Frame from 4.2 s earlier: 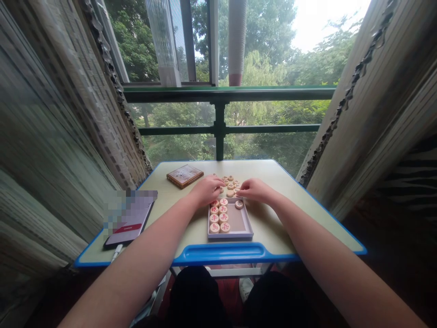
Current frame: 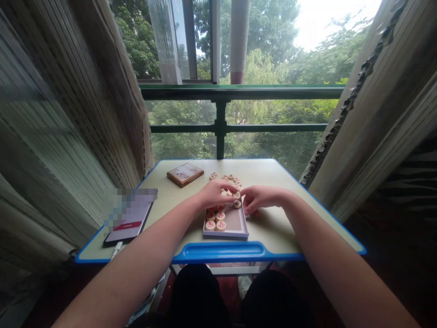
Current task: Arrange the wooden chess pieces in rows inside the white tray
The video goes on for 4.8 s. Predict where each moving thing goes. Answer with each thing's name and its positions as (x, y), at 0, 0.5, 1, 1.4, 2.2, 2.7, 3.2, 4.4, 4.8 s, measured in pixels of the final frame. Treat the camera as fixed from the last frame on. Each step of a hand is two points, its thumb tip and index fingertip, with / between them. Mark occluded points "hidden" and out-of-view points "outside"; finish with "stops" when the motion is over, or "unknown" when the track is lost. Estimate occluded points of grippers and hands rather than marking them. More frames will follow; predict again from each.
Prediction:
left hand: (236, 199)/(238, 192) (238, 205)/(236, 199) (238, 205)/(238, 200) (238, 205)/(237, 200) (240, 206)/(239, 200) (225, 178)/(220, 183) (225, 180)/(219, 187) (225, 184)/(218, 191) (226, 186)/(221, 193)
right hand: (245, 216)/(235, 204) (245, 217)/(234, 203) (246, 216)/(234, 202) (245, 216)/(234, 201) (245, 215)/(234, 201) (236, 197)/(236, 193) (227, 223)/(225, 209) (227, 219)/(228, 211) (241, 177)/(236, 178)

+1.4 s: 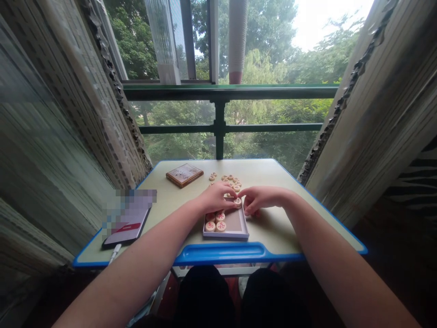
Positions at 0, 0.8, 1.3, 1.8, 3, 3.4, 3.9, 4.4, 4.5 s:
left hand: (238, 206)/(237, 201) (240, 207)/(239, 201) (225, 178)/(220, 183) (225, 180)/(218, 188) (225, 185)/(218, 192) (225, 187)/(221, 194) (224, 186)/(218, 191) (231, 189)/(224, 196) (231, 190)/(224, 198)
right hand: (245, 217)/(234, 202) (245, 216)/(234, 202) (236, 198)/(236, 193) (227, 224)/(225, 209) (227, 220)/(228, 212) (241, 177)/(236, 179) (235, 183)/(231, 177) (242, 179)/(241, 181) (244, 180)/(242, 181)

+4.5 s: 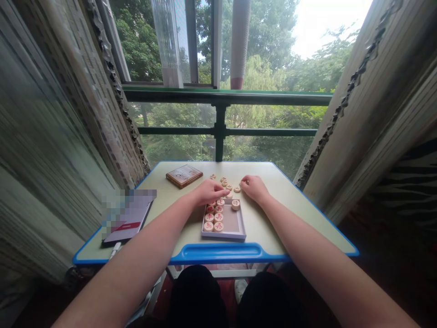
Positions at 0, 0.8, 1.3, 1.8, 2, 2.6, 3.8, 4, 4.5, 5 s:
round wooden chess piece: hidden hidden hidden hidden (240, 185) (235, 182) (230, 216) (231, 214) stops
right hand: (242, 182)/(240, 183) (243, 181)/(241, 178) (241, 182)/(243, 180) (241, 183)/(243, 180) (241, 183)/(243, 180) (236, 184)/(236, 180) (234, 222)/(232, 212) (235, 218)/(228, 212) stops

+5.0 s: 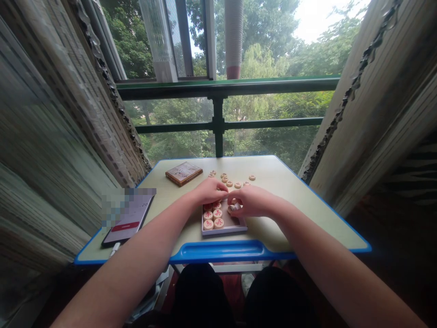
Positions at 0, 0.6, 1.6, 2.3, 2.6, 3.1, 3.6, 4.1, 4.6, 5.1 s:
left hand: (227, 194)/(228, 199) (227, 194)/(228, 197) (226, 194)/(229, 196) (228, 190)/(228, 193) (217, 180)/(219, 180) (213, 187)/(221, 184) (212, 185)/(221, 183) (212, 185)/(220, 183) (211, 183)/(218, 181) (212, 185)/(219, 184)
right hand: (234, 212)/(229, 207) (235, 210)/(232, 208) (235, 209)/(232, 207) (242, 180)/(236, 183) (244, 182)/(237, 184) (240, 184)/(229, 186) (232, 188)/(233, 187) (235, 182)/(234, 185) stops

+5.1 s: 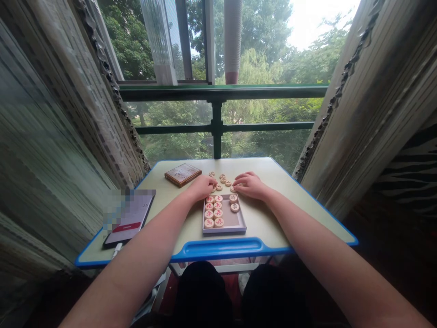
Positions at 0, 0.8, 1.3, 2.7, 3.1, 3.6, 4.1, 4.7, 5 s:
left hand: (212, 185)/(218, 185) (207, 183)/(215, 183) (207, 187)/(212, 181) (210, 186)/(213, 177) (206, 183)/(213, 177) (210, 182)/(211, 181) (212, 183)/(211, 181) (200, 178)/(208, 169) (214, 178)/(215, 174)
right hand: (234, 186)/(232, 187) (233, 187)/(231, 185) (238, 186)/(234, 184) (243, 184)/(234, 180) (240, 183)/(236, 181) (242, 185)/(237, 181) (242, 185)/(237, 183) (253, 181)/(243, 177) (239, 189)/(230, 182)

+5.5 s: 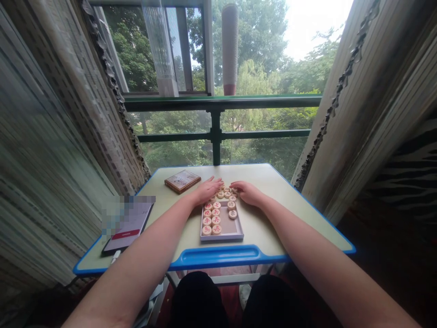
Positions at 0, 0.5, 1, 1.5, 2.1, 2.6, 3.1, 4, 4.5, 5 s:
round wooden chess piece: hidden hidden hidden hidden hidden hidden hidden (224, 185) (228, 198) (232, 210)
left hand: (219, 184)/(223, 185) (222, 186)/(224, 187) (222, 186)/(224, 188) (221, 186)/(223, 189) (221, 181)/(223, 186) (220, 182)/(223, 187) (220, 184)/(221, 180) (226, 189)/(224, 184) (232, 202)/(227, 197) (234, 217)/(233, 210)
right hand: (240, 192)/(227, 188) (239, 192)/(226, 188) (239, 192)/(227, 189) (239, 191)/(227, 189) (235, 190)/(224, 185) (229, 191)/(221, 190) (230, 188)/(222, 183) (228, 185)/(225, 183) (239, 182)/(235, 181) (238, 185)/(234, 184)

